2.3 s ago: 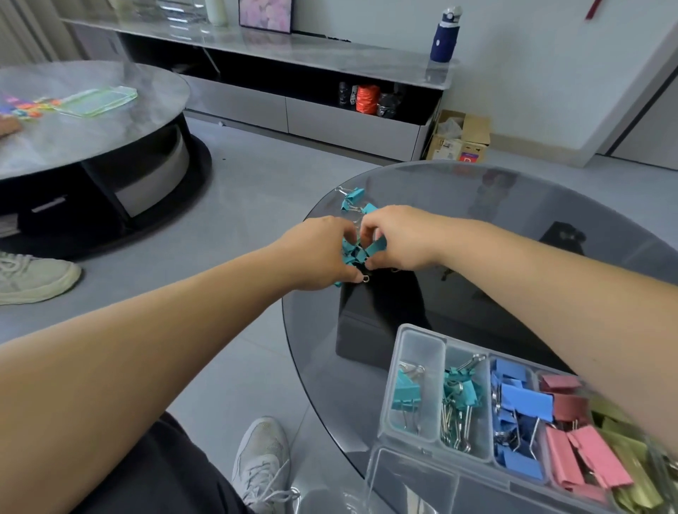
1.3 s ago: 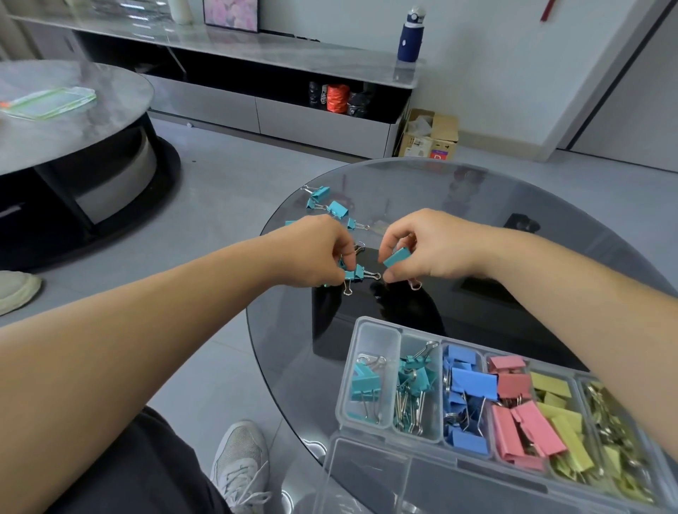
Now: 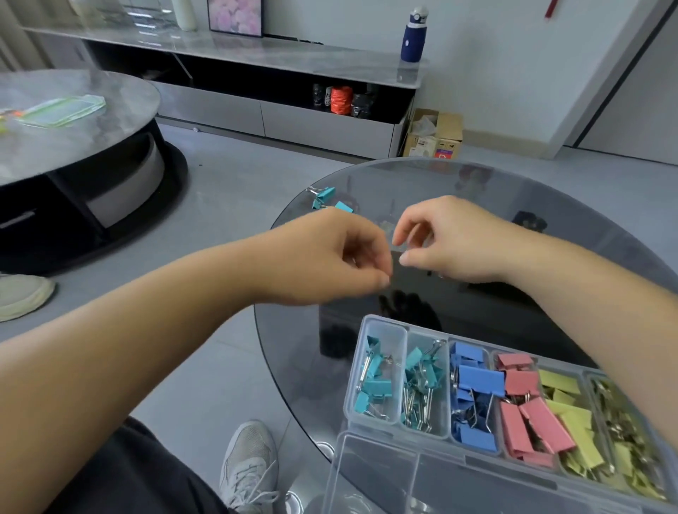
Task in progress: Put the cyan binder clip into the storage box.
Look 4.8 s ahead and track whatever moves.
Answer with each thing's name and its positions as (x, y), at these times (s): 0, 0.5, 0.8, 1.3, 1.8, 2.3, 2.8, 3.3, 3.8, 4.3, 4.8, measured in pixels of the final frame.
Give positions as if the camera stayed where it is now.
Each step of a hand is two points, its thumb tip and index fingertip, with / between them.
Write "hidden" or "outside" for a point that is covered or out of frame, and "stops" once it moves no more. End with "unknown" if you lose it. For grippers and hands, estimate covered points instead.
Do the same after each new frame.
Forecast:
bunch of cyan binder clips: (368, 269) (370, 265) (380, 265) (413, 286) (412, 270) (408, 305) (388, 346) (379, 368) hidden hidden hidden
cyan binder clip: hidden (349, 249) (349, 257) (347, 288) (376, 306) (378, 310) (379, 294) (380, 276) hidden hidden hidden
cyan binder clip: (299, 225) (299, 225) (299, 225) (299, 225) (299, 225) (299, 225) (299, 225) (299, 225) (299, 225) (322, 226) (329, 244)
bunch of cyan binder clips: (343, 208) (343, 208) (343, 208) (343, 208) (343, 208) (343, 208) (343, 208) (343, 208) (343, 208) (351, 217) (387, 246)
cyan binder clip: (318, 203) (318, 203) (318, 203) (318, 203) (318, 203) (318, 203) (318, 203) (318, 203) (318, 203) (318, 203) (341, 224)
left hand: (385, 279)/(389, 279) (375, 292)/(370, 251) (363, 277)/(351, 250) (353, 277)/(349, 272) (350, 262)/(349, 272) (371, 295)/(362, 295) (355, 292)/(361, 290) (378, 292)/(377, 278) (407, 364)/(424, 327) (323, 235)/(315, 201) (342, 237)/(336, 218)
right hand: (396, 257)/(395, 247) (366, 284)/(361, 255) (373, 282)/(370, 260) (402, 277)/(400, 279) (404, 267)/(395, 261) (392, 309)/(384, 303) (364, 363)/(350, 333) (445, 248)/(444, 249) (415, 239)/(409, 240) (375, 235)/(342, 222) (387, 258)/(383, 252)

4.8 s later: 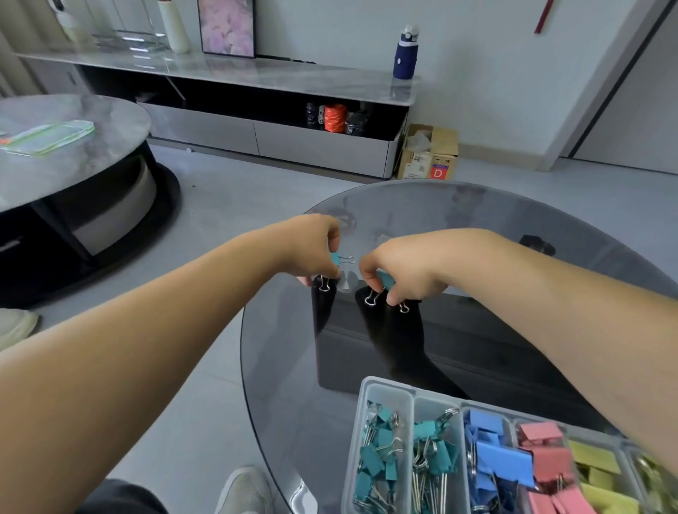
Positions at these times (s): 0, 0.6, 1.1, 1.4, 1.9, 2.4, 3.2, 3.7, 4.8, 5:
cyan binder clip: (323, 280) (339, 300) (334, 307) (337, 308) (366, 318) (360, 362) (384, 471) hidden hidden hidden
bunch of cyan binder clips: (386, 282) (387, 291) (403, 298) (409, 306) (426, 308) (419, 399) (426, 472) (408, 439) (383, 451) (383, 451)
cyan binder clip: (335, 259) (351, 279) (353, 289) (371, 302) hidden hidden hidden hidden hidden hidden
cyan binder clip: (319, 224) (319, 224) (319, 224) (319, 224) (319, 224) (319, 224) (319, 224) (323, 222) (348, 258) (399, 261)
left hand: (337, 272)/(330, 252) (347, 285)/(351, 262) (345, 295)/(342, 282) (346, 289)/(349, 287) (385, 309)/(373, 298) (390, 341)/(371, 331) (397, 422)/(390, 382) (312, 252)/(316, 231) (359, 276)/(351, 250) (420, 300)/(408, 248)
right hand: (386, 295)/(381, 289) (389, 314)/(365, 286) (399, 313)/(392, 303) (412, 322)/(388, 317) (413, 329)/(417, 325) (396, 430)/(391, 402) (418, 465)/(411, 425) (397, 465)/(355, 448) (384, 437)/(391, 418) (427, 272)/(429, 284)

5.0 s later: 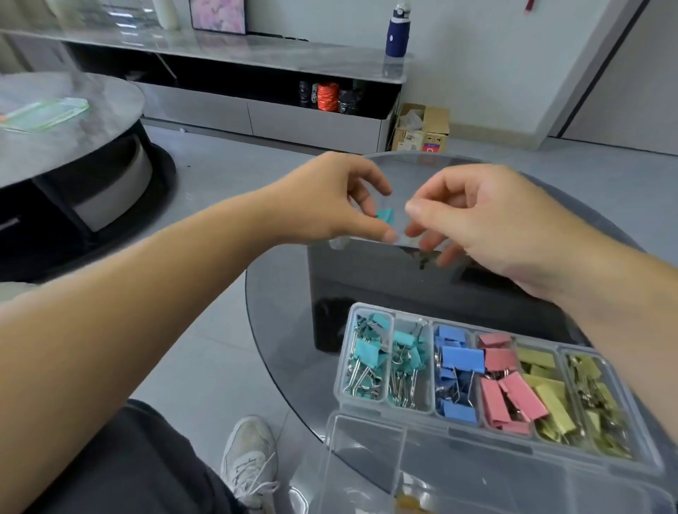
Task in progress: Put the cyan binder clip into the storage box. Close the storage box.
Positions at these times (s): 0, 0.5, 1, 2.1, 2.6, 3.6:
clear plastic storage box: (489, 382) (489, 382) (480, 390) (455, 332) (437, 333) (464, 240)
cyan binder clip: (385, 215) (427, 296) (408, 370) hidden hidden hidden
left hand: (399, 237)/(391, 198) (431, 275)/(404, 254) (360, 299)/(364, 325) (431, 265)/(439, 289) (390, 241)/(359, 304) (401, 182)/(392, 217)
right hand: (403, 208)/(405, 219) (408, 316)/(438, 309) (407, 353)/(409, 355) (476, 267)/(460, 299) (572, 266)/(530, 310) (588, 220)/(554, 227)

